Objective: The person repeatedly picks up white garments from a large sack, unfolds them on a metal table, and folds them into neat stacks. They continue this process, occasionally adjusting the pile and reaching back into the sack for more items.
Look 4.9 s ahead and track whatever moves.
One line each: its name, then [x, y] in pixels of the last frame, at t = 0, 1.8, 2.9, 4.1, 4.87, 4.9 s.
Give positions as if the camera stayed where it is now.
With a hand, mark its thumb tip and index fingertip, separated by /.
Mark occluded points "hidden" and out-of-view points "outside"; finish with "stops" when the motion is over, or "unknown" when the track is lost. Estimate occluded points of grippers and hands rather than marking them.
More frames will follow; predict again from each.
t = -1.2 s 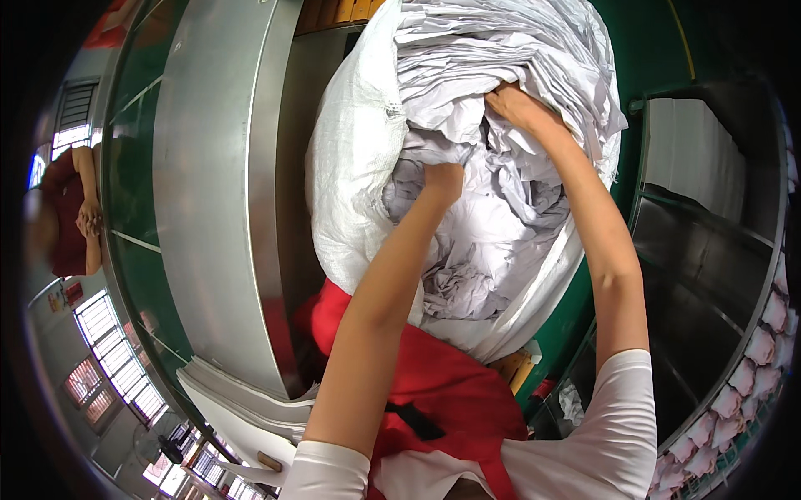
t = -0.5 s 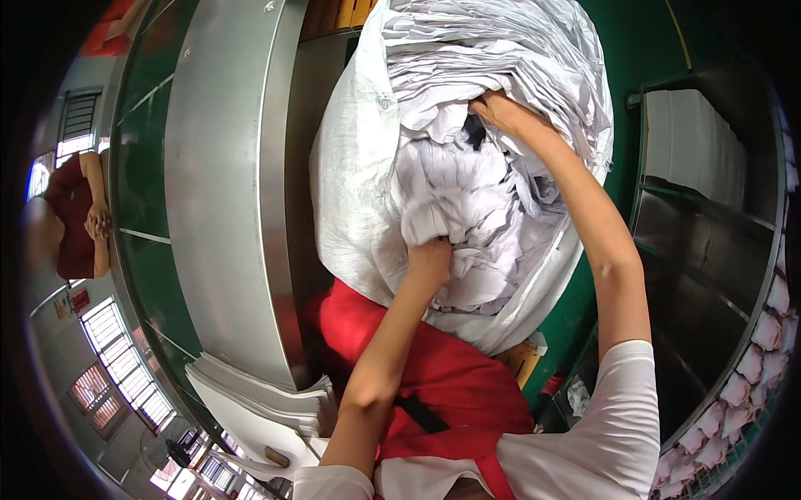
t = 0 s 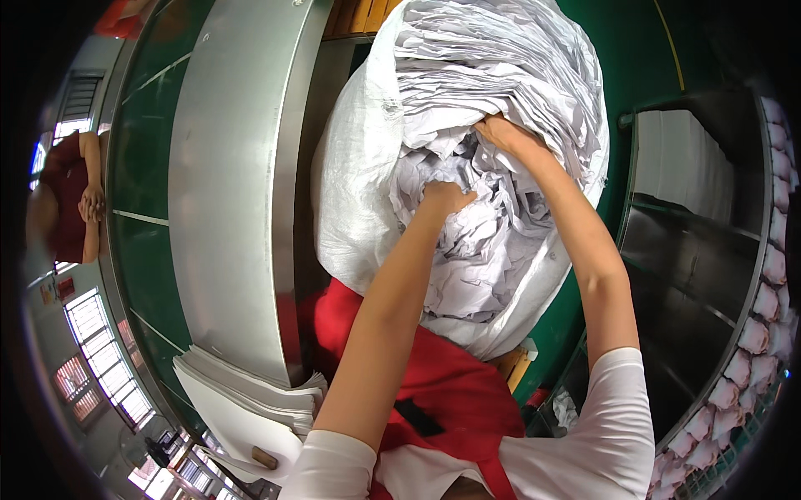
large white woven sack: [461, 172] [457, 187] [418, 314] stops
bunch of crumpled white sheets: [466, 231] [428, 236] [431, 300] stops
stack of flat white sheets: [244, 415] [244, 415] [244, 415] [273, 415] [275, 406] [275, 405]
left hand: [475, 193]/[453, 195] [347, 196]/[327, 170] [432, 373]/[423, 348] [280, 457]/[276, 461] [277, 461]/[268, 457] [274, 461]/[264, 457]
right hand: [495, 122]/[480, 109] [428, 271]/[421, 227] [474, 270]/[461, 243] [255, 397]/[216, 368] [259, 391]/[231, 358] [259, 391]/[232, 356]

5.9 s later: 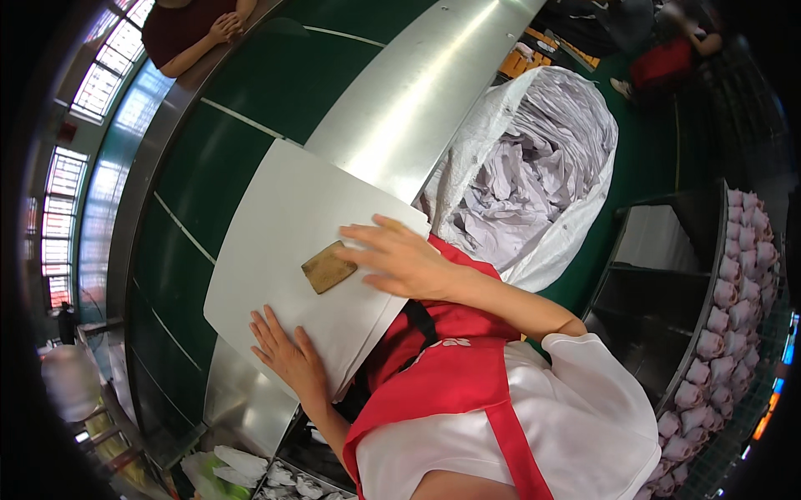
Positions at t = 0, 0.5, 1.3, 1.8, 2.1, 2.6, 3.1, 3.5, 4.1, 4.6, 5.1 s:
crumpled white sheet: hidden [519, 209] [502, 145] [328, 324] [338, 298] [305, 264] [308, 266] [309, 259] stops
crumpled white sheet: hidden hidden hidden hidden hidden hidden hidden hidden [489, 227] [458, 134] [270, 261]
left hand: [295, 328]/[266, 309] [294, 345]/[268, 321] [319, 297]/[296, 257] [252, 318]/[261, 310] [240, 333]/[245, 332] [259, 299]/[229, 285] [312, 293]/[272, 261] [315, 300]/[282, 259] [336, 303]/[311, 264] [304, 315]/[285, 268] [289, 322]/[273, 272]
right hand: [369, 278]/[342, 252] [511, 216]/[511, 210] [554, 120]/[538, 109] [285, 288]/[269, 261] [345, 223]/[349, 207] [280, 184]/[246, 171] [340, 224]/[302, 180] [482, 128]/[476, 127] [494, 233]/[501, 225] [478, 132]/[465, 106] [264, 271]/[262, 263]

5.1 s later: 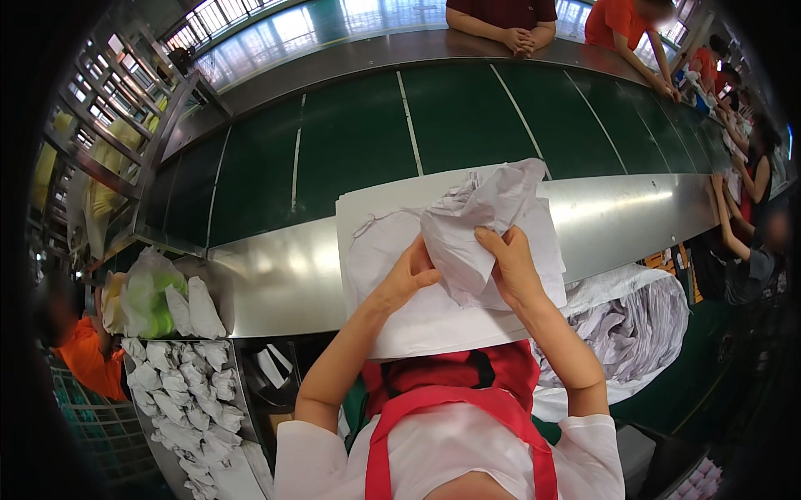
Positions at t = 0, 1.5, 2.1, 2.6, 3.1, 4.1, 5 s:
crumpled white sheet: [476, 227] [452, 258] [452, 259] [449, 252] [437, 256] [440, 260] [462, 252]
left hand: [442, 275]/[445, 232] [398, 257]/[394, 237] [384, 248]/[380, 240] [445, 266]/[456, 232] [405, 219]/[393, 193] [439, 279]/[449, 243] [437, 281]/[447, 236]
right hand: [480, 230]/[471, 222] [530, 242]/[527, 221] [529, 229]/[528, 219] [477, 258]/[480, 225] [492, 256]/[488, 219] [506, 257]/[500, 225] [587, 340]/[591, 342]

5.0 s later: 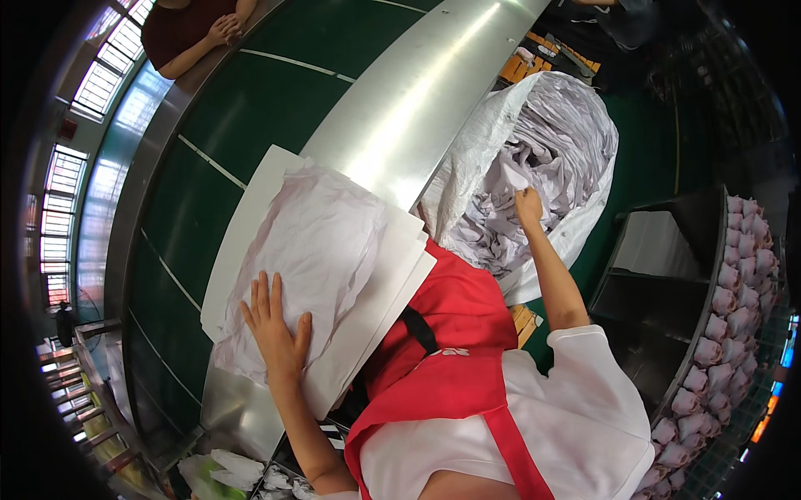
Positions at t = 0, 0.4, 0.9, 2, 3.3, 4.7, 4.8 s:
crumpled white sheet: [513, 177] [519, 129] [277, 274] [299, 291] [293, 302] [306, 267] [305, 273]
left hand: [308, 314]/[276, 277] [310, 317]/[295, 295] [260, 307]/[255, 293] [242, 310]/[248, 302] [243, 318]/[248, 317] [312, 309]/[269, 280] [310, 308]/[270, 284]
right hand: [517, 193]/[523, 189] [504, 175]/[507, 149] [309, 238]/[308, 240] [278, 247]/[293, 238] [310, 260]/[297, 234] [289, 324]/[250, 282] [270, 372]/[232, 337]

